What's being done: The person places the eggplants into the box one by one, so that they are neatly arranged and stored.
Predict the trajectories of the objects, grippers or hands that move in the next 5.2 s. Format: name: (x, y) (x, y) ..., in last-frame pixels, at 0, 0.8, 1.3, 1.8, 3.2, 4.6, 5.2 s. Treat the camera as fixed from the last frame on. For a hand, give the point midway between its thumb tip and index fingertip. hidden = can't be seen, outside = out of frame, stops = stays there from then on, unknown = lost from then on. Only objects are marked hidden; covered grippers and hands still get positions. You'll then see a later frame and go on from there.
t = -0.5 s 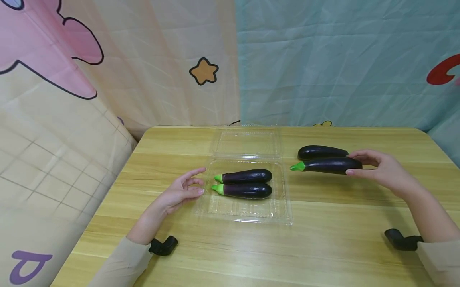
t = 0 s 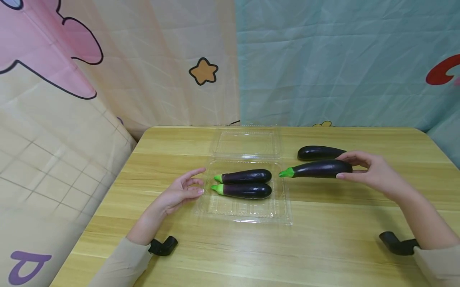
purple eggplant with green stem: (318, 169) (298, 180) (286, 185) (276, 191) (246, 203) stops
right hand: (338, 168) (317, 178) (304, 182) (291, 187) (261, 202) (266, 197) (295, 176)

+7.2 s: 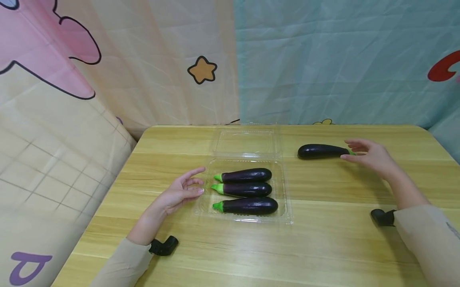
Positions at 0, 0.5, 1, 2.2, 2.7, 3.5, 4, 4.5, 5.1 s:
purple eggplant with green stem: (326, 151) (325, 151) (324, 152) (315, 157) (312, 155) (289, 164) (269, 176) (257, 178) (246, 179)
right hand: (344, 148) (336, 148) (334, 152) (327, 161) (327, 158) (303, 166) (281, 176) (269, 178) (256, 179)

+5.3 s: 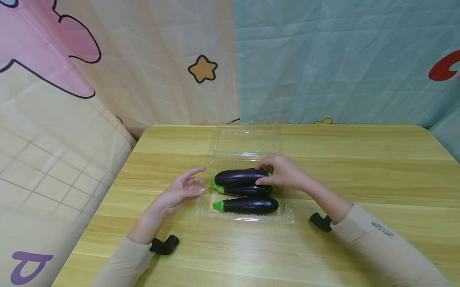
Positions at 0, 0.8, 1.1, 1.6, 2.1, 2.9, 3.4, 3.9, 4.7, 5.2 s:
right hand: (255, 178) (251, 179) (253, 178) (268, 163) (282, 155) (285, 154) (283, 153) (283, 151) (283, 154) (284, 158)

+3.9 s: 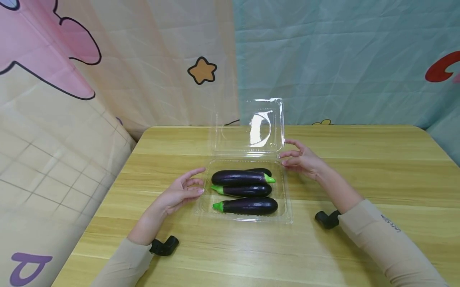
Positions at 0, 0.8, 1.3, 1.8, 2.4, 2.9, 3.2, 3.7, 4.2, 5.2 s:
left hand: (201, 181) (201, 181) (201, 181) (201, 177) (196, 167) (198, 173) (198, 174) (200, 176) (200, 175) (198, 188)
right hand: (282, 152) (282, 155) (283, 158) (285, 161) (287, 163) (285, 164) (285, 163) (288, 170) (287, 188) (286, 190)

